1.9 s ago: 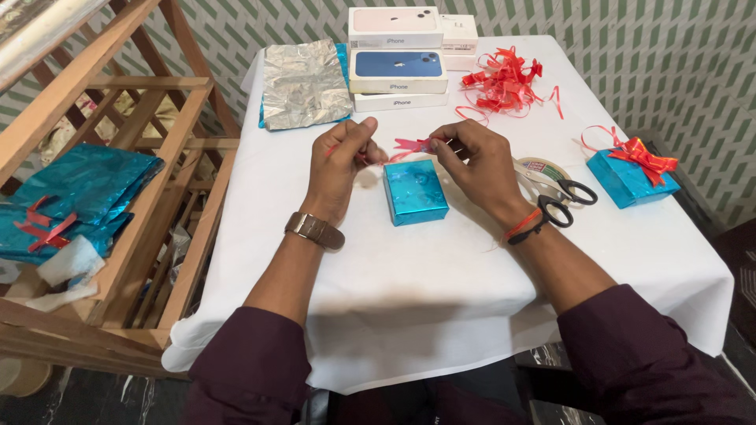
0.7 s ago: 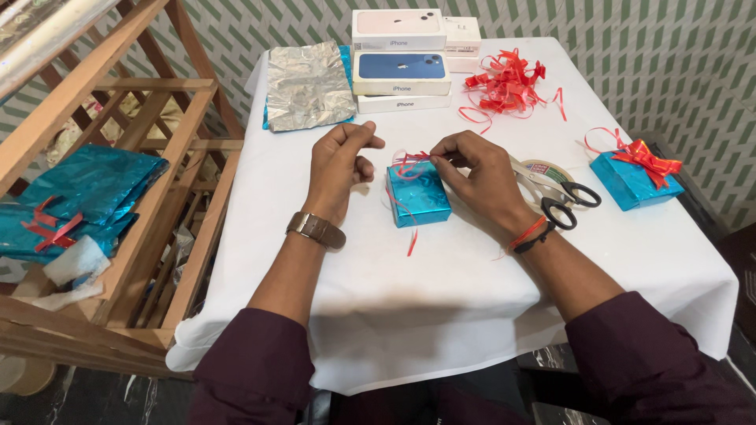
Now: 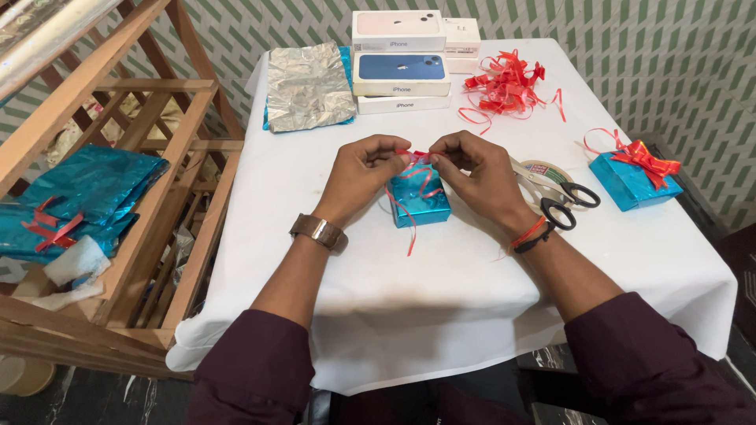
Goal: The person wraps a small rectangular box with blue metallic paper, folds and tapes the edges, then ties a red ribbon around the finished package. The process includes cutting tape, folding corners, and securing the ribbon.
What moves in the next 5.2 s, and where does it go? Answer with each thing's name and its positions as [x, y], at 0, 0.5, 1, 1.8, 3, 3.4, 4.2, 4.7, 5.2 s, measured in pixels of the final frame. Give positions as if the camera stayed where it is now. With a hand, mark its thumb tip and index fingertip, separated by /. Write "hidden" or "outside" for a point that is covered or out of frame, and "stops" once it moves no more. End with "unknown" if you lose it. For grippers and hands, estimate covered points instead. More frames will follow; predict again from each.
left hand: [406, 162]/[410, 147] [402, 160]/[406, 151] [407, 158]/[408, 150] [402, 168]/[399, 138] [411, 174]/[408, 164] [414, 169]/[407, 165] [414, 171]/[408, 168] [410, 159]/[416, 162] [422, 158]/[418, 155]

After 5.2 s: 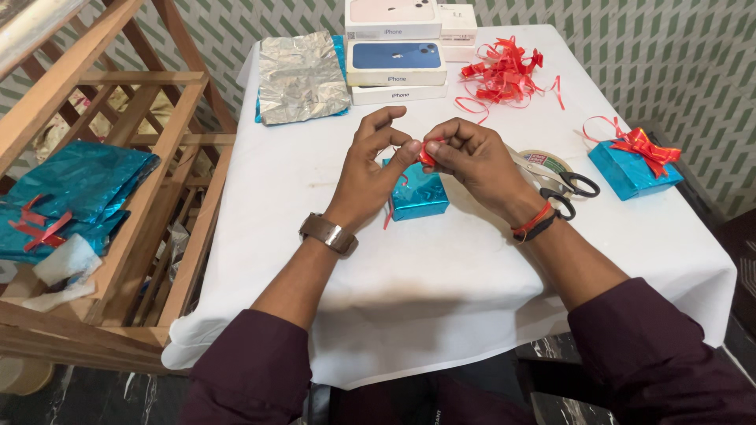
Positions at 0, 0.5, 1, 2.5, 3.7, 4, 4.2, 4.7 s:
red ribbon pull bow: [428, 152] [422, 133] [438, 124] [449, 115] [429, 131] [432, 126] [430, 125] [424, 140]
left hand: [418, 151]/[415, 148] [402, 138]/[401, 143] [382, 128]/[365, 123] [355, 111]/[359, 155] [568, 122]/[549, 103] [420, 78]/[413, 70] [383, 105]/[380, 100] [416, 139]/[419, 132]
right hand: [435, 145]/[429, 145] [445, 130]/[439, 127] [458, 123]/[454, 120] [467, 117]/[469, 103] [443, 139]/[447, 114] [451, 127]/[455, 107] [450, 132]/[451, 119] [441, 144]/[437, 146]

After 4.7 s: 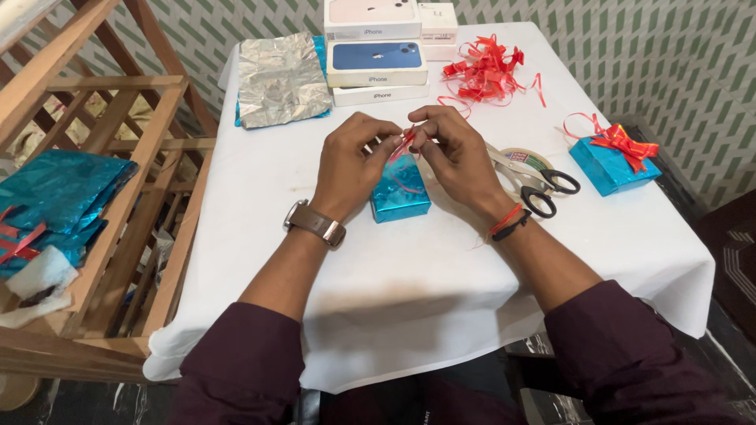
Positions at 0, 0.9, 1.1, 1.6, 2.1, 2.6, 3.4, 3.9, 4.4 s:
red ribbon pull bow: [405, 142] [398, 139] [400, 141] [394, 139] [388, 135] [407, 138] [404, 143] [390, 127] [381, 135]
left hand: [396, 142]/[399, 134] [392, 137]/[389, 139] [395, 148]/[388, 145] [386, 135]/[381, 139] [380, 135]/[373, 137] [402, 144]/[395, 139] [397, 137]/[396, 134] [356, 114]/[353, 117] [341, 119]/[340, 124]
right hand: [422, 146]/[418, 148] [400, 179]/[419, 99] [397, 177]/[404, 111] [436, 141]/[423, 136] [411, 157]/[426, 126] [414, 155]/[413, 128] [411, 151]/[413, 143] [414, 144]/[419, 140] [411, 152]/[416, 152]

